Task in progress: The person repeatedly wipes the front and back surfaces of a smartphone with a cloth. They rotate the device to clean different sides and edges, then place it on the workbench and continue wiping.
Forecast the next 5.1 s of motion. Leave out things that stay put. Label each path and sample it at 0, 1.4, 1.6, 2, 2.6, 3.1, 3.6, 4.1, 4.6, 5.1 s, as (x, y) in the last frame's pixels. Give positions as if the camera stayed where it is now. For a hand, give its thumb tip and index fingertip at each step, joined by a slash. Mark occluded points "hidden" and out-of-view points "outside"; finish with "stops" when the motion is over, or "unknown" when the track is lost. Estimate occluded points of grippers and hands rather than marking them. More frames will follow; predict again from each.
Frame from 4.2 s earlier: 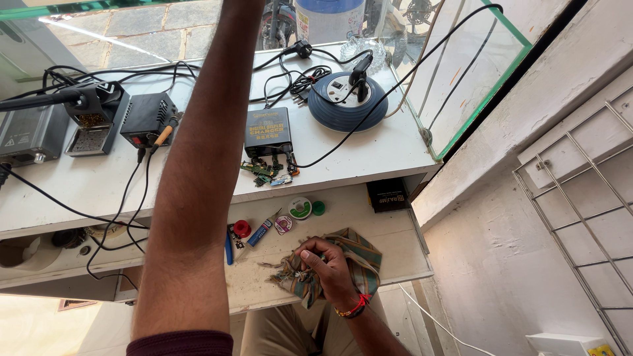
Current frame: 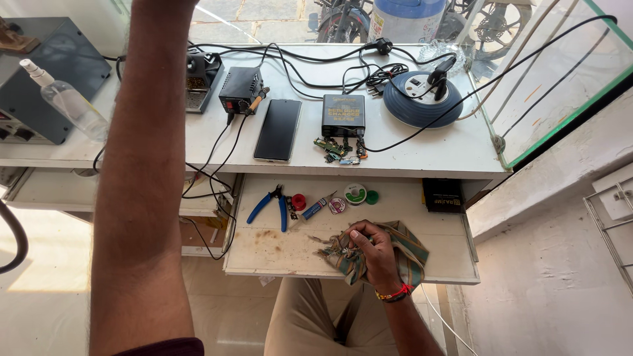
smartphone display panel with flex cable: hidden (336, 222) (326, 231) (318, 219) (319, 219) (324, 222) (313, 218) (323, 233) (329, 220) (339, 231)
left hand: outside (302, 210)/(304, 204) (296, 214)/(288, 202) (300, 218)/(319, 198) (293, 220)/(328, 205) (300, 221)/(332, 212) (296, 221)/(320, 209) (311, 218)/(327, 205) (341, 234)/(335, 206) (316, 224)/(328, 205)
right hand: (353, 233)/(346, 235) (379, 238)/(373, 245) (362, 251)/(361, 244) (342, 255)/(336, 251) (342, 257)/(335, 252) (368, 238)/(377, 228) (313, 253)/(310, 227) (316, 195)/(319, 176) (347, 202)/(347, 191) (342, 241)/(337, 216)

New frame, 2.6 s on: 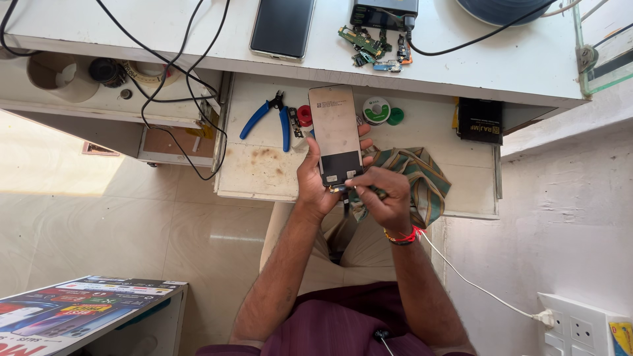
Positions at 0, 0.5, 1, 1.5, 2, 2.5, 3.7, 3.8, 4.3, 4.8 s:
smartphone display panel with flex cable: (335, 136) (341, 141) (327, 135) (337, 154) (346, 139) (360, 155) (352, 176) (358, 177) (341, 137) (327, 132)
green and tan striped cloth: (405, 184) (406, 185) (401, 187) (410, 184) (418, 180) (420, 185) (414, 180) (416, 179) (405, 178) (408, 180)
left hand: (304, 136)/(348, 120) (312, 138)/(351, 129) (306, 137)/(335, 124) (326, 135)/(344, 120) (360, 158)/(354, 122) (334, 144)/(348, 120) (337, 160)/(362, 144) (343, 164)/(366, 147) (317, 130)/(341, 130) (307, 124)/(331, 125)
right hand: (360, 185)/(352, 179) (394, 166)/(407, 155) (326, 177)/(325, 146) (337, 106)/(342, 81) (379, 119)/(379, 105) (364, 166)/(360, 136) (367, 195)/(353, 134) (374, 181)/(362, 123) (364, 204)/(335, 150) (360, 192)/(333, 151)

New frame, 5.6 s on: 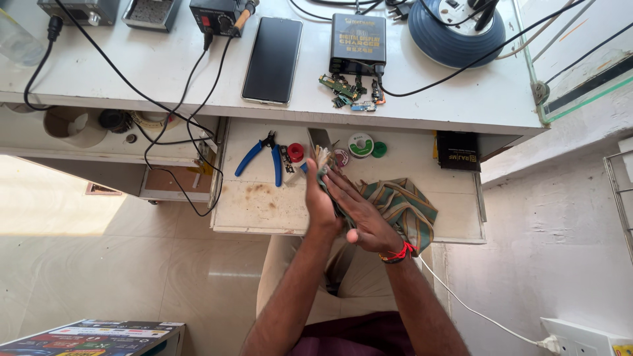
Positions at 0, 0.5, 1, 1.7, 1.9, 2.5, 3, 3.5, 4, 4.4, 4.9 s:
smartphone display panel with flex cable: (323, 163) (315, 162) (333, 178) (346, 195) (320, 164) (333, 181) (345, 197) (351, 212) (320, 164) (316, 174) (326, 179)
left hand: (306, 162)/(325, 148) (309, 166)/(313, 149) (342, 181)/(320, 149) (351, 195)/(338, 167) (328, 165)/(315, 144) (346, 182)/(325, 153) (364, 209)/(339, 170) (351, 190)/(337, 165) (333, 177)/(321, 152) (332, 180)/(306, 151) (334, 188)/(324, 155)
right hand: (352, 235)/(329, 177) (357, 224)/(326, 181) (364, 208)/(339, 167) (368, 203)/(347, 163) (360, 211)/(333, 175) (363, 206)/(338, 169) (371, 220)/(349, 166) (361, 231)/(339, 174) (358, 232)/(329, 184) (361, 216)/(328, 184) (365, 211)/(336, 174)

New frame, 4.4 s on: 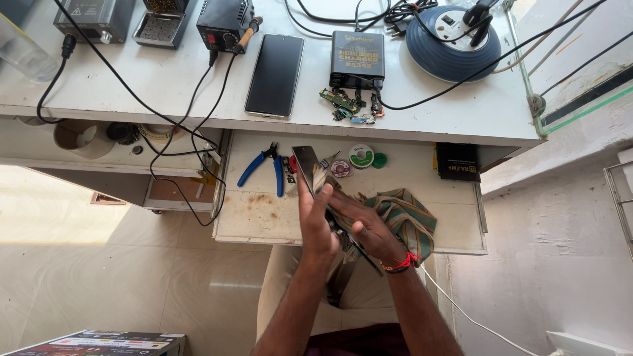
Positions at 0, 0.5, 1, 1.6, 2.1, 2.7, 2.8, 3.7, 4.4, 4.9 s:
smartphone display panel with flex cable: (315, 184) (325, 188) (324, 196) (318, 191) (319, 189) (314, 182) (315, 179) (335, 208) (337, 207) (330, 215)
left hand: (330, 190)/(306, 162) (332, 197)/(323, 165) (345, 205)/(319, 170) (320, 192)/(314, 165) (323, 194)/(317, 168) (305, 180)/(309, 162) (296, 176)/(310, 161) (350, 212)/(332, 183) (362, 221)/(338, 183) (352, 225)/(331, 186)
right hand: (359, 224)/(328, 193) (362, 219)/(335, 183) (360, 210)/(336, 182) (350, 215)/(325, 192) (352, 206)/(330, 182) (347, 215)/(324, 195) (346, 223)/(319, 202) (358, 215)/(339, 176) (370, 216)/(345, 172) (359, 217)/(333, 180)

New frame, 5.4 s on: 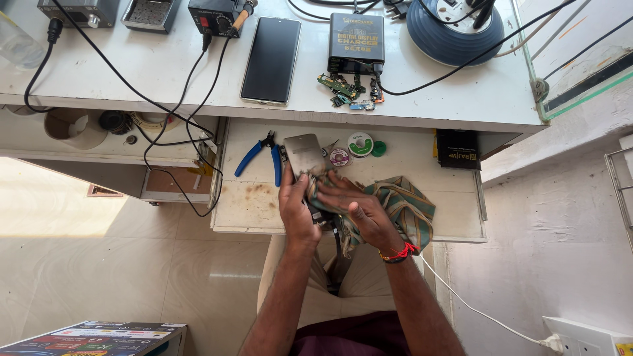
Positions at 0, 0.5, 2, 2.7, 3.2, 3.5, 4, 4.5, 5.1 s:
smartphone display panel with flex cable: (311, 174) (331, 187) (314, 173) (336, 196) (347, 179) (337, 173) (303, 168) (303, 176) (300, 175)
green and tan striped cloth: (391, 208) (396, 206) (390, 207) (396, 205) (405, 203) (401, 204) (393, 209) stops
left hand: (304, 178)/(297, 157) (338, 198)/(336, 172) (288, 178)/(312, 161) (347, 209)/(335, 172) (353, 184)/(335, 155) (342, 172)/(320, 151) (284, 157)/(302, 152) (306, 183)/(301, 157) (301, 180)/(311, 152)
right hand: (352, 205)/(320, 197) (352, 202)/(343, 162) (332, 231)/(319, 217) (347, 196)/(344, 163) (377, 196)/(374, 149) (375, 213)/(358, 159) (332, 222)/(325, 185) (340, 216)/(327, 188) (343, 245)/(320, 186)

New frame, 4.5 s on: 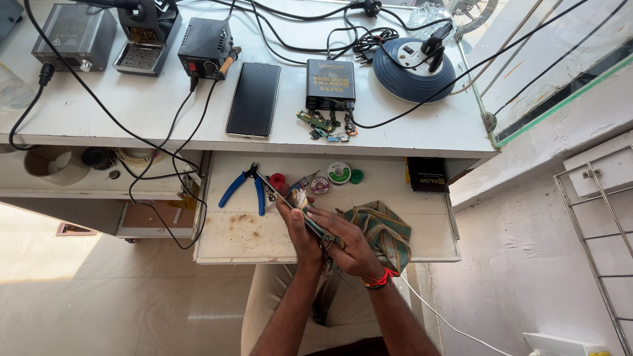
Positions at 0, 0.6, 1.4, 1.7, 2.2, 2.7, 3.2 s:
smartphone display panel with flex cable: (289, 205) (286, 204) (278, 207) (278, 207) (282, 207) (287, 208) (306, 208)
left hand: (292, 211)/(286, 187) (287, 209)/(296, 182) (270, 213)/(284, 182) (267, 214)/(282, 182) (266, 215)/(285, 181) (272, 214)/(291, 179) (290, 209)/(311, 197)
right hand: (325, 242)/(312, 215) (329, 269)/(305, 213) (314, 260)/(296, 212) (318, 267)/(294, 236) (311, 263)/(303, 250) (316, 245)/(309, 238) (318, 264)/(308, 216)

